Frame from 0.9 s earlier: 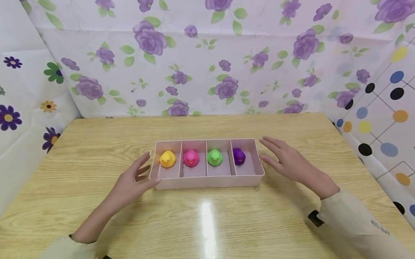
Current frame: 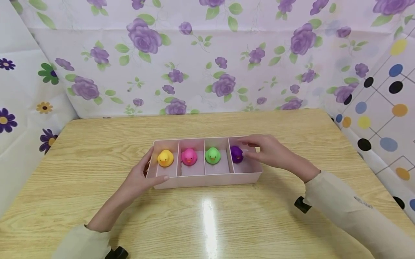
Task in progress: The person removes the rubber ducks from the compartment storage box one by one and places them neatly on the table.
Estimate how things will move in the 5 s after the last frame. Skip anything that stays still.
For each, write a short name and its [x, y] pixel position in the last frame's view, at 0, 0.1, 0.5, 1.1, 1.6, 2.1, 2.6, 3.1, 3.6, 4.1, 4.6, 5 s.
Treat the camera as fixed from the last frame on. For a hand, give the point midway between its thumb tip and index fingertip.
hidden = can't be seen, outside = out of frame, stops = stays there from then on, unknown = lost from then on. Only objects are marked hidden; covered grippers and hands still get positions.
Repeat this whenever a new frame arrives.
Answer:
purple rubber duck: [237, 154] [237, 154] [237, 154] [237, 154] [237, 155] [237, 156] [238, 153] [240, 147] [247, 139] [258, 134] [262, 136] [260, 143]
right hand: [238, 148] [236, 148] [230, 152] [230, 155] [229, 156] [230, 153] [233, 151] [239, 146] [246, 136] [256, 130] [260, 133] [258, 139]

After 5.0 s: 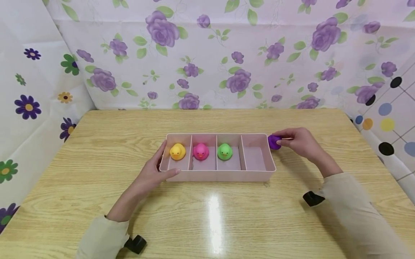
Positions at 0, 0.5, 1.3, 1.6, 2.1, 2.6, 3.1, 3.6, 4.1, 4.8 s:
right hand: [271, 138] [269, 141] [270, 132] [258, 135] [242, 141] [232, 142] [221, 149] [216, 152] [219, 152] [216, 150]

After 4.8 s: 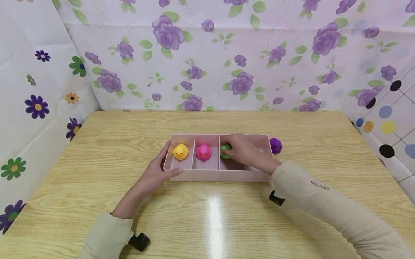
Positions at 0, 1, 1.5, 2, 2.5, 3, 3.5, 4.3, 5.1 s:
green rubber duck: [226, 151] [229, 150] [238, 141] [254, 139] [267, 140] [275, 138] [286, 136] [290, 143] [290, 146]
right hand: [219, 150] [222, 147] [233, 140] [248, 137] [261, 138] [270, 135] [280, 133] [284, 139] [285, 142]

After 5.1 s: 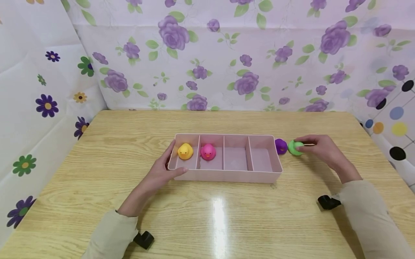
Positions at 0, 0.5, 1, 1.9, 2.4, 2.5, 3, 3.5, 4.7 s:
right hand: [290, 143] [294, 137] [290, 134] [264, 142] [253, 143] [250, 143] [236, 146] [223, 145] [201, 153]

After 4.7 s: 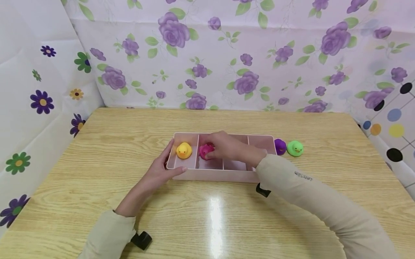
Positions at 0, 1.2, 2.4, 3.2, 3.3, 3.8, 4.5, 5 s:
pink rubber duck: [207, 151] [206, 153] [210, 150] [222, 147] [226, 147] [241, 146] [260, 143] [276, 137]
right hand: [200, 153] [199, 151] [205, 145] [219, 142] [222, 142] [237, 142] [256, 139] [272, 134]

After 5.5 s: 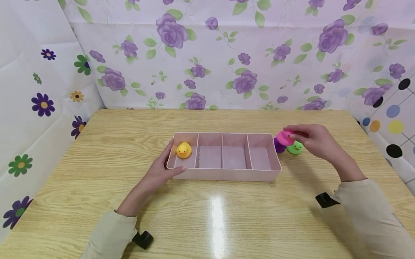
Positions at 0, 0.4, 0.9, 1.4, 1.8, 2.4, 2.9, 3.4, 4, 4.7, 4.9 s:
pink rubber duck: [286, 137] [296, 138] [306, 138] [313, 142] [314, 147] stops
right hand: [283, 133] [293, 133] [302, 133] [309, 137] [310, 142] [310, 141] [313, 129] [293, 132] [270, 138] [239, 141] [232, 139]

